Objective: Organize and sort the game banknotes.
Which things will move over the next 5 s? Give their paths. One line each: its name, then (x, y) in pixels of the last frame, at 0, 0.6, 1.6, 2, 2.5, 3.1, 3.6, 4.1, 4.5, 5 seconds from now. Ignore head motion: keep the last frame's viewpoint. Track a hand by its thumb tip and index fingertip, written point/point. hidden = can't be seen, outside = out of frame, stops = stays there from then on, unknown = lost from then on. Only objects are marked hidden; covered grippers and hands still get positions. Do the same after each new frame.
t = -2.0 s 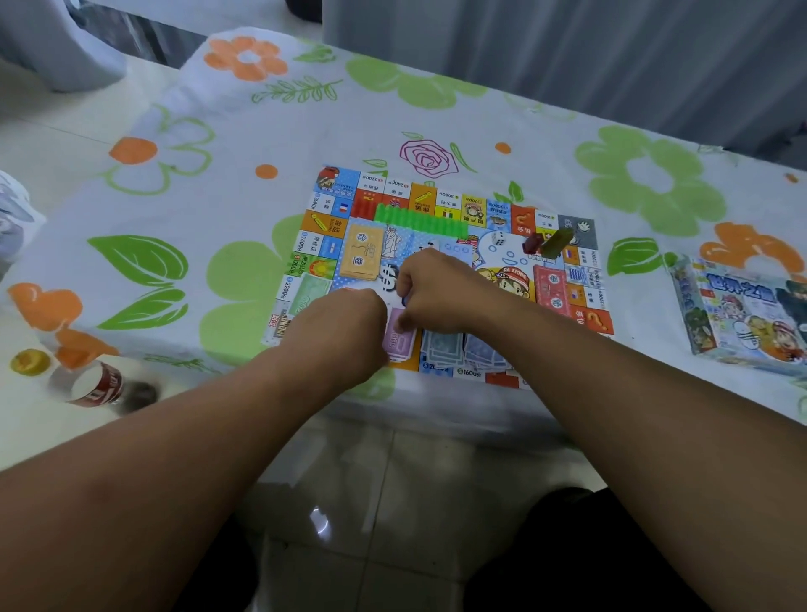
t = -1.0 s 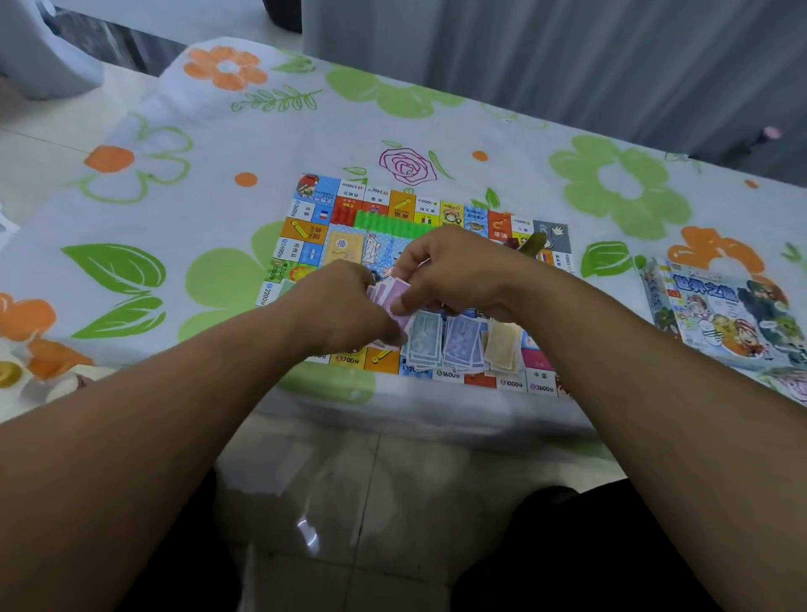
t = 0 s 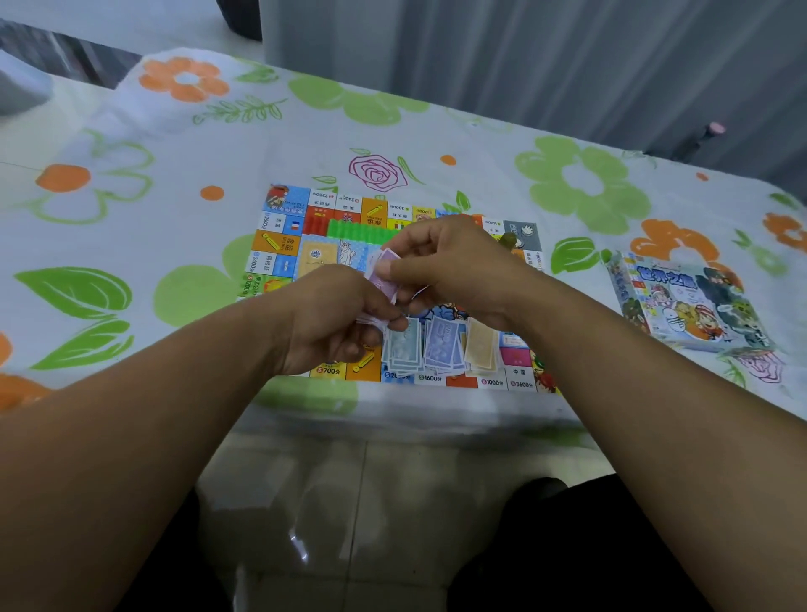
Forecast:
purple banknote stack: (383, 283) (382, 287) (364, 292) (365, 299) (365, 294) (365, 298) (363, 302) (362, 306) (366, 324) (357, 329)
left hand: (392, 315)/(408, 309) (371, 313)/(394, 315) (362, 287)/(384, 304) (364, 297)/(380, 294) (362, 292)/(377, 293) (361, 296)/(371, 293) (362, 299)/(384, 307) (361, 307)/(381, 311) (313, 300)/(314, 304) (338, 340)/(330, 336)
right hand: (381, 273)/(385, 270) (375, 254)/(385, 282) (378, 266)/(375, 262) (379, 277)/(377, 268) (379, 271)/(370, 263) (379, 279)/(376, 273) (370, 286)/(376, 278) (369, 291)/(375, 283) (374, 312)/(381, 301) (358, 318)/(363, 309)

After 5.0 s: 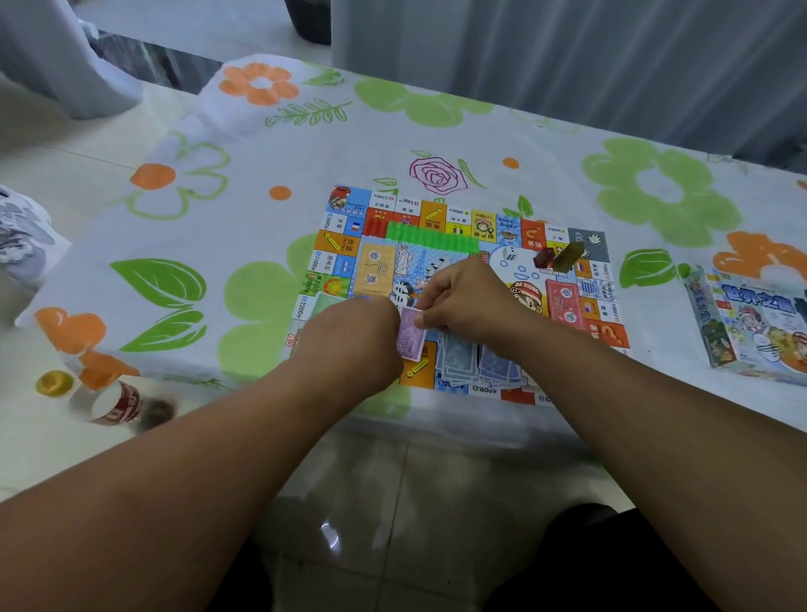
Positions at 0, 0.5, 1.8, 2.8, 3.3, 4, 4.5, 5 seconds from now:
teal banknote stack: (456, 357) (456, 357) (456, 357) (465, 357) (467, 357) (467, 354) (478, 329) (473, 307)
left hand: (393, 344)/(385, 339) (396, 336)/(396, 335) (407, 348)/(400, 342) (455, 370)/(447, 349) (455, 370)/(448, 355) (455, 372)/(449, 354) (478, 329)/(441, 308) (468, 317)/(483, 314)
right hand: (414, 323)/(420, 315) (411, 323)/(414, 318) (458, 302)/(447, 301) (458, 353)/(456, 343) (456, 344)/(462, 338) (457, 335)/(449, 340) (472, 319)/(465, 317) (469, 294)/(456, 287)

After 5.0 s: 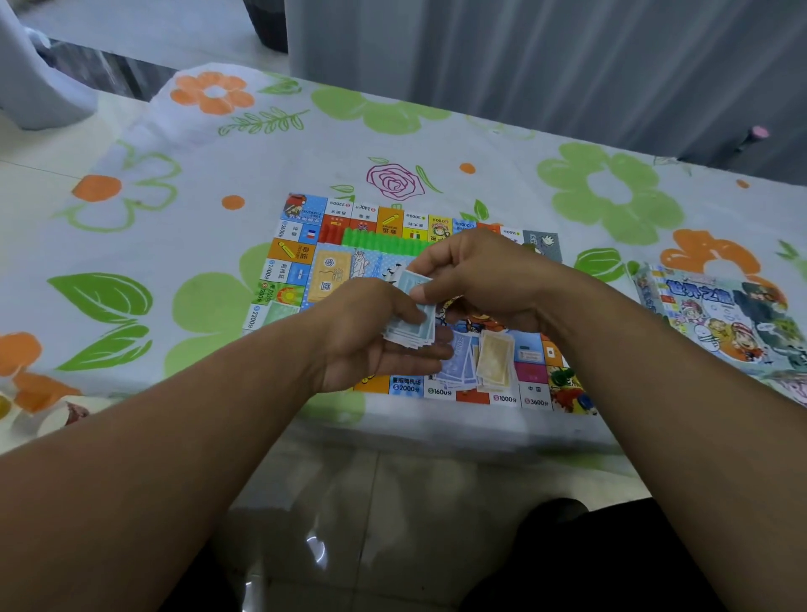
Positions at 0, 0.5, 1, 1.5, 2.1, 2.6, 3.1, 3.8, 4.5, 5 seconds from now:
teal banknote stack: (412, 310) (414, 316) (402, 309) (399, 310) (399, 310) (402, 312) (401, 315) (417, 334) (410, 336) (410, 335)
left hand: (416, 321)/(433, 317) (417, 326)/(446, 324) (401, 321)/(434, 311) (396, 319)/(424, 308) (396, 317)/(420, 309) (403, 315)/(423, 305) (403, 321)/(426, 311) (361, 292)/(371, 292) (404, 368)/(421, 357) (402, 368)/(413, 357)
right hand: (418, 298)/(404, 291) (393, 272)/(402, 295) (414, 280)/(405, 278) (413, 285)/(406, 279) (415, 285)/(405, 281) (413, 294)/(408, 286) (417, 300)/(413, 287) (428, 322)/(430, 308) (415, 335)/(415, 326) (404, 339)/(411, 325)

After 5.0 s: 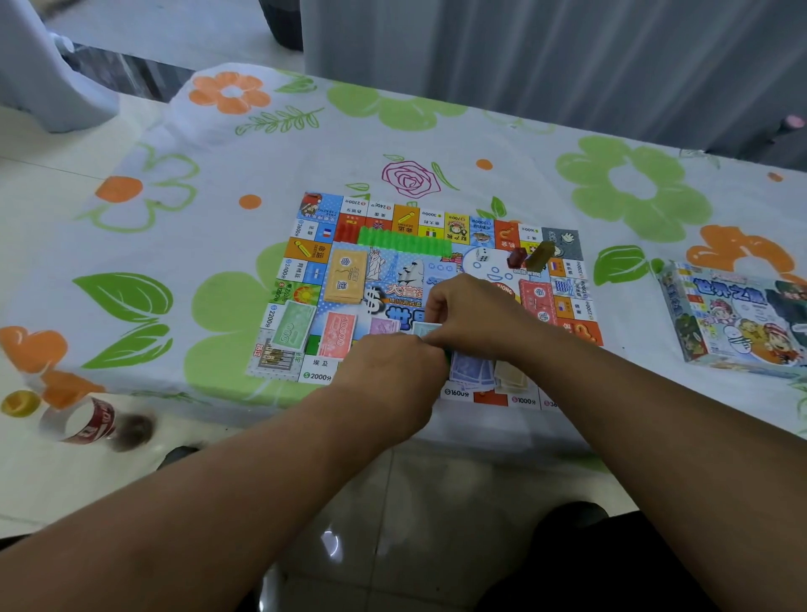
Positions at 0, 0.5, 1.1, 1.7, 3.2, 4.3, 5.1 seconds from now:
blue banknote stack: (472, 367) (472, 367) (472, 367) (489, 355) (492, 346) (482, 328) (462, 315)
left hand: (419, 369)/(430, 357) (392, 346)/(414, 344) (419, 357)/(441, 361) (477, 398)/(485, 397) (467, 352)/(470, 363) (467, 336)/(493, 319) (449, 323)/(483, 308)
right hand: (420, 339)/(428, 325) (418, 343)/(427, 326) (475, 331)/(475, 317) (471, 357)/(468, 331) (475, 336)/(480, 329) (442, 281)/(460, 310) (471, 288)/(460, 284)

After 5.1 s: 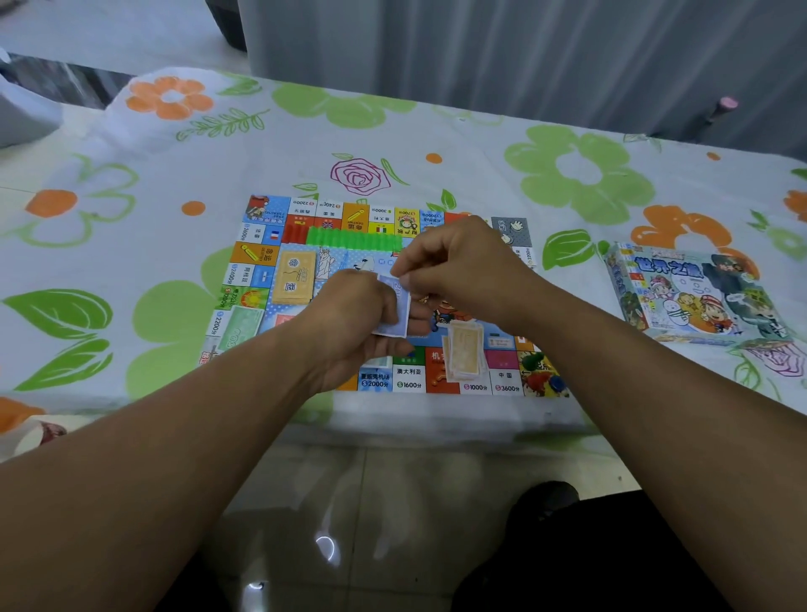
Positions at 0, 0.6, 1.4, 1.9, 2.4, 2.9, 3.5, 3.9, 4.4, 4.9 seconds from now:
blue banknote stack: (393, 307) (400, 310) (421, 320) (424, 344) (423, 341) (422, 335) (430, 340) stops
left hand: (391, 317)/(422, 299) (399, 311)/(418, 292) (413, 323)/(432, 318) (395, 342)/(416, 353) (408, 373)/(430, 361) (401, 370)/(431, 363) (418, 384)/(451, 383) (454, 402)/(478, 382) (451, 399)/(474, 386) (452, 331)/(441, 312)
right hand: (411, 281)/(400, 277) (414, 291)/(409, 282) (433, 310)/(433, 294) (425, 330)/(429, 322) (423, 331)/(423, 326) (415, 335)/(421, 317) (467, 330)/(458, 315) (460, 359)/(453, 326) (465, 358)/(461, 340) (479, 350)/(469, 321)

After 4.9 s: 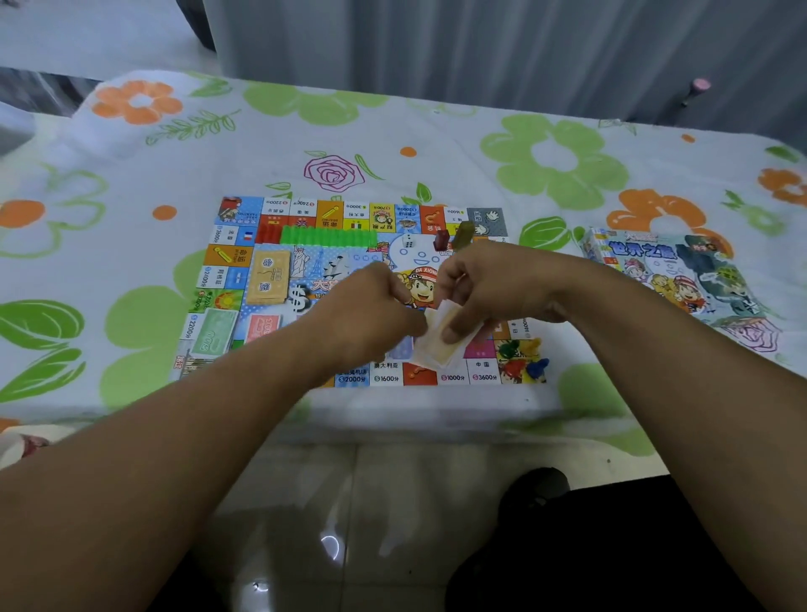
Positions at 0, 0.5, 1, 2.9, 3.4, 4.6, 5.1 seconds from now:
tan banknote stack: (443, 337) (397, 314) (395, 315) (446, 346) (445, 335) (441, 349) (441, 349)
left hand: (423, 323)/(412, 305) (401, 331)/(427, 316) (401, 330)/(427, 314) (414, 351)/(423, 363) (432, 392)/(453, 368) (369, 324)/(386, 329) (333, 317)/(333, 316)
right hand: (451, 340)/(441, 312) (412, 310)/(407, 286) (408, 284)/(392, 280) (450, 341)/(452, 322) (446, 336)/(444, 321) (447, 309)/(444, 313) (376, 325)/(374, 341)

